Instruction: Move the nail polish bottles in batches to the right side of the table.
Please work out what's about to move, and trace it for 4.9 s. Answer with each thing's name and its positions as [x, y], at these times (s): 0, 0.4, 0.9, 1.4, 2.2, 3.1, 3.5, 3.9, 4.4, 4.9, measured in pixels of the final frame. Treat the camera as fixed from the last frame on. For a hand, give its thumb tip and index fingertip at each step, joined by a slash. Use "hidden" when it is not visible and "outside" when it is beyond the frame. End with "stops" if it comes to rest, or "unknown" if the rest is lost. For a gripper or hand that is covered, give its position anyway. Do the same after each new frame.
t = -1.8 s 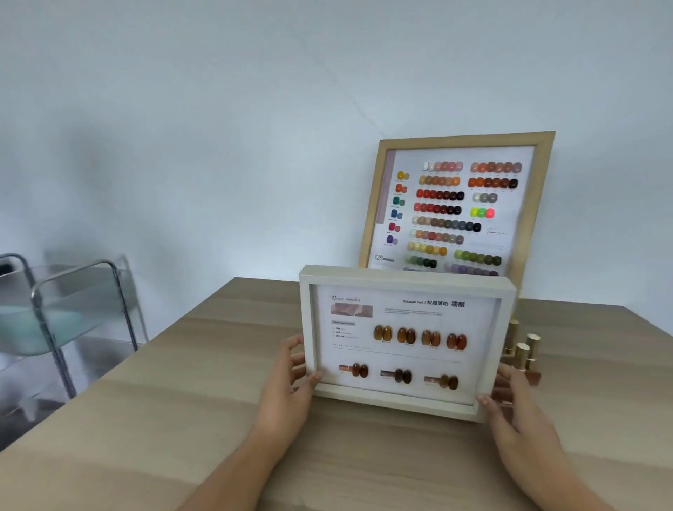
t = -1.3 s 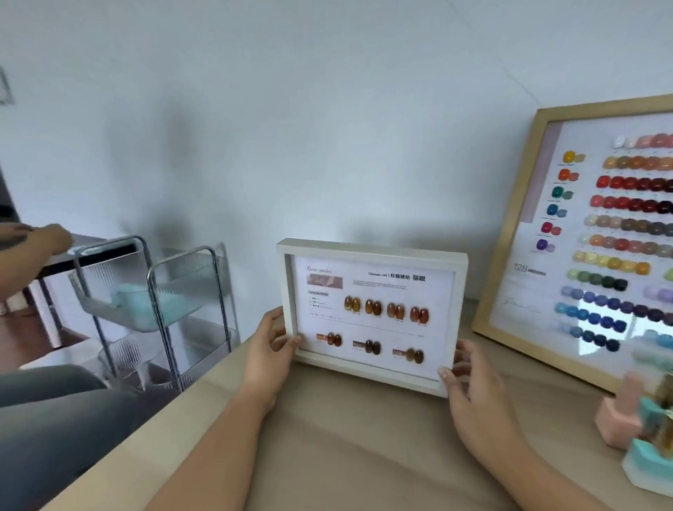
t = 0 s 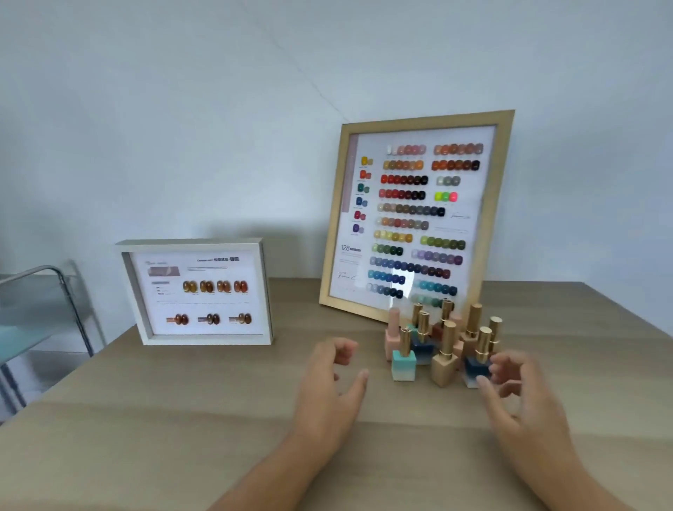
beige nail polish bottle: [445, 362] [440, 361] [439, 368] [437, 370] [629, 336] [622, 325] stops
dark blue nail polish bottle: [477, 366] [473, 366] [465, 361] [471, 369] [670, 333] [656, 328] stops
turquoise nail polish bottle: [404, 361] [404, 361] [404, 361] [404, 361] [404, 361] [404, 361] [404, 361] [397, 360] [519, 371] [630, 346]
red nail polish bottle: [492, 343] [492, 343] [492, 343] [492, 343] [492, 343] [492, 343] [492, 343] [481, 353] [595, 353] outside
left hand: [364, 374]/[361, 350] [450, 372]/[427, 341] [444, 369]/[433, 366] [436, 376]/[434, 369] [627, 338]/[619, 333] [567, 375]/[573, 363] [396, 372]/[388, 354] [402, 369]/[394, 349] [521, 383]/[522, 366] [634, 353]/[622, 339]
right hand: [473, 382]/[484, 365] [467, 370]/[486, 360] [456, 369]/[477, 365] [468, 375]/[475, 370] outside [629, 357]/[640, 354] [490, 363]/[497, 336] [481, 360]/[481, 348] [596, 361]/[594, 350] outside

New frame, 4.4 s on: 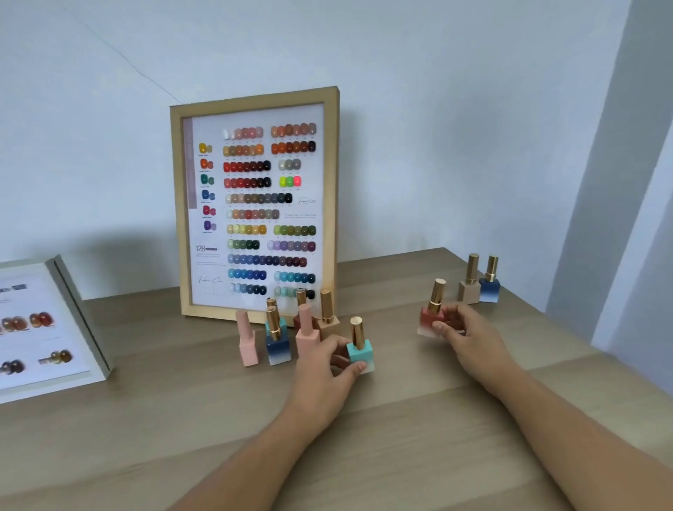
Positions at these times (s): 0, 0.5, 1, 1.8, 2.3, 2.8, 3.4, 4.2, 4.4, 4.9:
turquoise nail polish bottle: [360, 352] [464, 302] [473, 298] stops
red nail polish bottle: [431, 316] [508, 296] [501, 296] stops
pink nail polish bottle: [247, 345] [247, 345] [247, 345] [247, 345] [240, 341] [246, 355] [464, 315] [481, 312] stops
pink nail polish bottle: [307, 335] [307, 335] [307, 335] [307, 335] [299, 339] [322, 340] [520, 310] [514, 304] stops
left hand: [365, 361]/[362, 346] [468, 307]/[460, 296] [477, 307]/[466, 293] [261, 372]/[261, 367] [252, 357]/[241, 327] [259, 368]/[248, 346] [480, 327]/[464, 310] [481, 342]/[458, 318] [427, 359]/[415, 339] [273, 356]/[253, 334]
right hand: [433, 323]/[432, 313] [511, 300]/[511, 293] [501, 301]/[510, 284] [322, 355]/[322, 341] [298, 341]/[299, 320] [322, 343]/[323, 330] [526, 310]/[525, 303] [526, 310]/[537, 305] [472, 337]/[484, 334] [317, 336]/[336, 314]

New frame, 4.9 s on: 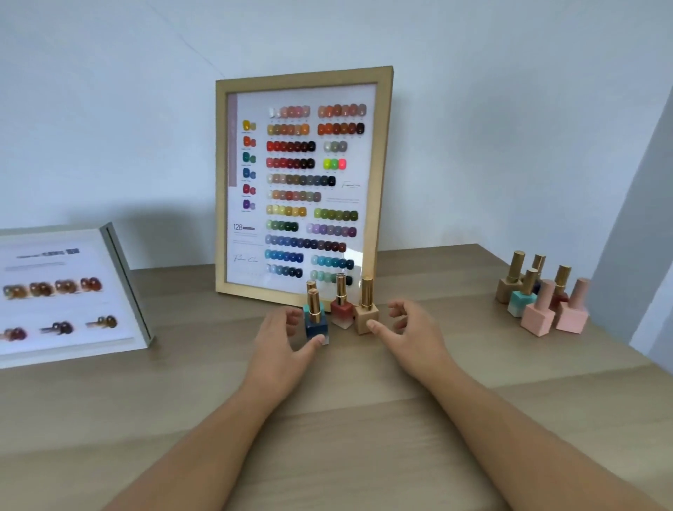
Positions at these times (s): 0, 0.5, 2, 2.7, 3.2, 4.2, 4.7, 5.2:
dark blue nail polish bottle: [317, 325] [322, 324] [572, 330] stops
beige nail polish bottle: [366, 313] [375, 307] [613, 323] [611, 314] stops
turquoise nail polish bottle: [309, 306] [309, 306] [309, 306] [309, 306] [309, 306] [461, 330] [522, 320] [523, 321]
red nail polish bottle: [342, 309] [342, 309] [342, 309] [342, 309] [342, 305] [533, 339] [614, 341] [613, 343]
left hand: [324, 336]/[304, 312] [326, 332]/[318, 315] [584, 344]/[572, 321] [445, 368]/[441, 357] [312, 323]/[299, 306] [464, 343]/[460, 327] [528, 328]/[524, 312] [528, 334]/[517, 312]
right hand: [368, 320]/[385, 301] [362, 313]/[373, 317] [586, 329]/[608, 323] [453, 357]/[461, 345] [340, 314]/[350, 297] [526, 345]/[531, 329] [614, 342]/[615, 331] [600, 346]/[615, 334]

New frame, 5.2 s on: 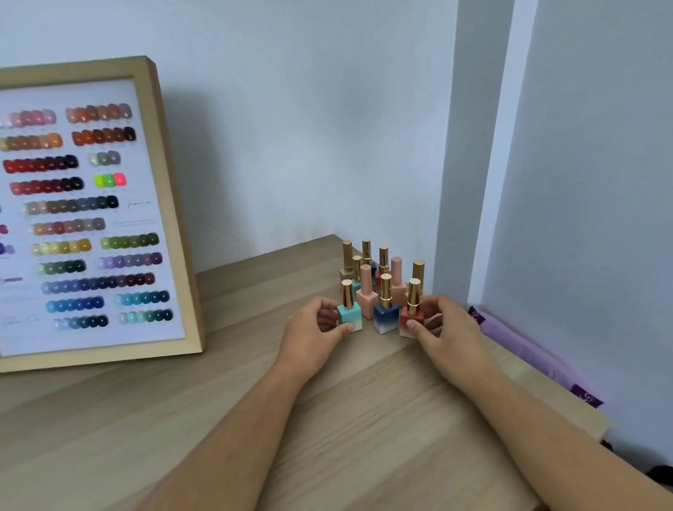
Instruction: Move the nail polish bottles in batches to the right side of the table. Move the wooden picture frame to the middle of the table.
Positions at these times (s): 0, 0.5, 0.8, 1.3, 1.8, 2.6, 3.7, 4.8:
wooden picture frame: [74, 216] [74, 216] [74, 216] [91, 224] [111, 213] [101, 212] [99, 208] [92, 209]
left hand: [353, 325]/[343, 305] [274, 347]/[259, 327] [123, 369]/[98, 348] [30, 362]/outside [1, 338]/outside [8, 335]/outside [8, 331]/outside outside
right hand: [406, 320]/[414, 307] [365, 335]/[374, 332] [228, 328]/[236, 313] [167, 309]/[194, 271] [184, 292]/[199, 263] [194, 268]/[202, 249] [197, 272]/[202, 248] [196, 270]/[198, 238]

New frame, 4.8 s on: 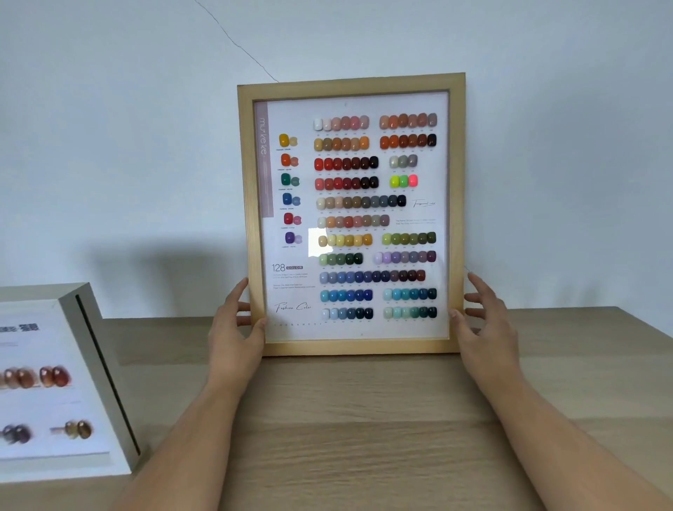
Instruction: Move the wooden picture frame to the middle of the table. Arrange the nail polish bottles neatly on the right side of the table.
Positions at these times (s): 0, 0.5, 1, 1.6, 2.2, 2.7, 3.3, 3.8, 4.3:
turquoise nail polish bottle: outside outside outside outside outside outside outside outside [664, 325]
turquoise nail polish bottle: outside outside outside outside outside outside [636, 332] [638, 334] [628, 325]
left hand: [261, 319]/[245, 278] [259, 317]/[249, 276] [286, 341]/[269, 305] outside outside outside [644, 299]/[650, 295] [648, 336]/[628, 306] [626, 325]/[620, 310]
right hand: [452, 310]/[466, 272] [451, 311]/[463, 270] [507, 336]/[507, 316] outside outside outside outside outside [663, 323]/[648, 306]

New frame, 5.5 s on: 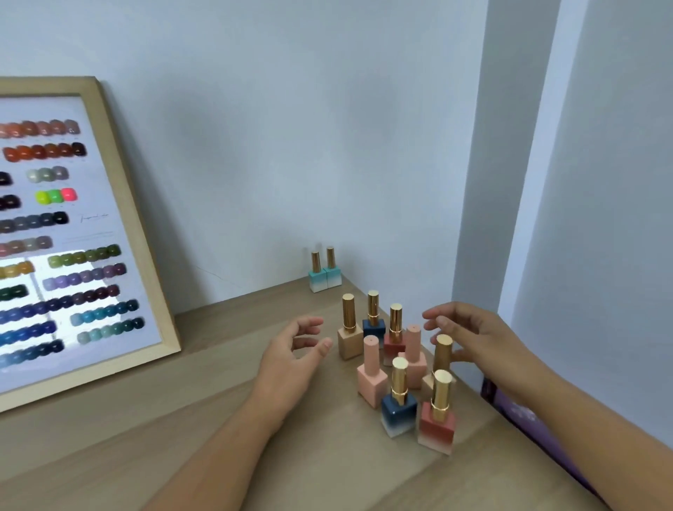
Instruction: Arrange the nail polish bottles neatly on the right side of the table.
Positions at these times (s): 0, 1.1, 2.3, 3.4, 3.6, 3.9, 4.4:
beige nail polish bottle: [350, 335] [332, 314] [321, 277] [316, 269] stops
beige nail polish bottle: [439, 371] [442, 327] [337, 274] [330, 267] stops
left hand: [329, 337]/[325, 318] [328, 322]/[328, 307] [323, 283]/[312, 275] [320, 276]/[306, 270] [323, 276]/[308, 270] [322, 283]/[308, 278] [336, 346]/[333, 332]
right hand: [436, 318]/[422, 318] [444, 332]/[439, 317] [341, 277]/[340, 261] [337, 269]/[336, 260] [337, 270]/[338, 260] [357, 271]/[358, 266] [441, 338]/[435, 344]

